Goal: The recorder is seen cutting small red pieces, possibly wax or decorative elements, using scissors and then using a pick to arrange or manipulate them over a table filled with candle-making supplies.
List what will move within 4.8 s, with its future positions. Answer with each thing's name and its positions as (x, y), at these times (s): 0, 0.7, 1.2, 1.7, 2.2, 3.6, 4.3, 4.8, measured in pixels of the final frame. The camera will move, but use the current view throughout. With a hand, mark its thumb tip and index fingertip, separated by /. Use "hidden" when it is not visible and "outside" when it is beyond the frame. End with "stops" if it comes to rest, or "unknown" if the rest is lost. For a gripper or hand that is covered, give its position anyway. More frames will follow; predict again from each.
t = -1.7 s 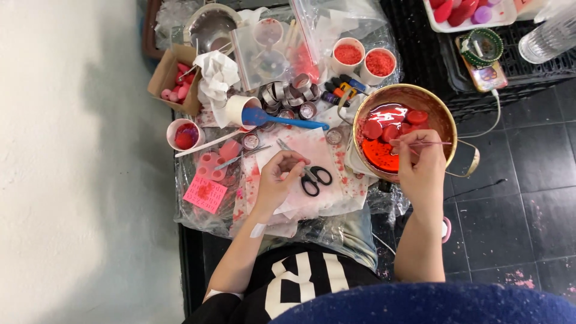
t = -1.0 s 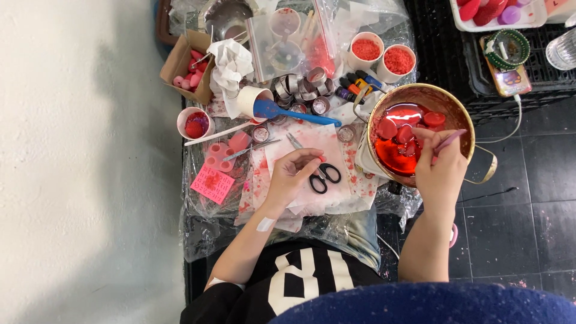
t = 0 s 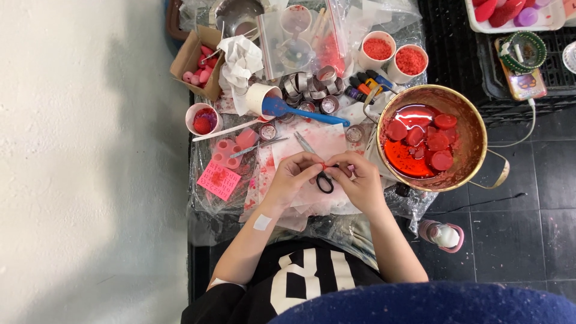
pink curved tweezers: (343, 168) (340, 169) (339, 164) (339, 162) (419, 155) (331, 162) (327, 162) (325, 163)
small red wax piece: (324, 167) (324, 165) (322, 162) (319, 160) (309, 148) (308, 160) stops
left hand: (319, 167)/(322, 164) (320, 168)/(322, 163) (317, 166)/(319, 154) (317, 167)/(321, 157) (311, 153)/(312, 142) (302, 164)/(303, 159) (307, 168)/(307, 165) (303, 165)/(306, 159)
right hand: (327, 171)/(330, 163) (328, 170)/(329, 164) (329, 163)/(328, 161) (326, 164)/(326, 161) (406, 139)/(411, 143) (311, 166)/(309, 160) (313, 167)/(312, 166) (314, 167)/(313, 164)

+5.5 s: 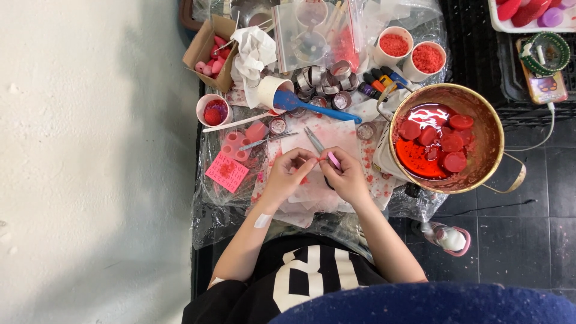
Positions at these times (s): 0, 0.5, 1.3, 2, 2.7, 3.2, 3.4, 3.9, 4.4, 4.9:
pink curved tweezers: (334, 160) (448, 146) (369, 154) (311, 159) (320, 167) (321, 158) (326, 156) (334, 151) (334, 151) (339, 152)
black-handled scissors: (325, 155) (325, 155) (325, 155) (336, 156) (341, 153) stops
small red wax piece: (319, 159) (315, 161) (309, 157) (309, 152) (304, 152) (304, 152) (302, 152) (301, 153) (307, 155) (307, 156)
left hand: (314, 162)/(315, 161) (314, 163)/(316, 157) (307, 161)/(308, 156) (305, 156)/(306, 149) (302, 156)/(301, 150) (301, 156)/(300, 149) (300, 156)/(299, 149) (298, 155)/(298, 149) (305, 159)/(305, 153) (305, 159)/(307, 154)
right hand: (322, 163)/(321, 159) (430, 144)/(438, 147) (315, 170)/(316, 152) (341, 176)/(351, 159) (322, 167)/(320, 161) (322, 153)/(311, 156) (328, 149)/(320, 156) (327, 151)/(324, 150) (330, 148)/(327, 152) (331, 150)/(331, 154)

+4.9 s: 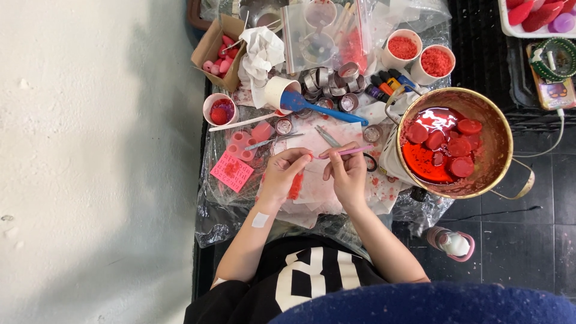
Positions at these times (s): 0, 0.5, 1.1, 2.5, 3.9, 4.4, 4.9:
pink curved tweezers: (343, 152) (354, 158) (385, 166) (359, 156) (362, 161) stops
small red wax piece: (311, 156) (309, 155) (338, 156) (324, 159) stops
left hand: (308, 158)/(311, 154) (309, 157)/(314, 152) (335, 162)/(333, 156) (322, 165)/(324, 157) (318, 164)/(319, 158) stops
right hand: (334, 150)/(335, 154) (344, 157)/(348, 156) (374, 163)/(377, 160) (350, 155)/(348, 156) (349, 158)/(356, 158) stops

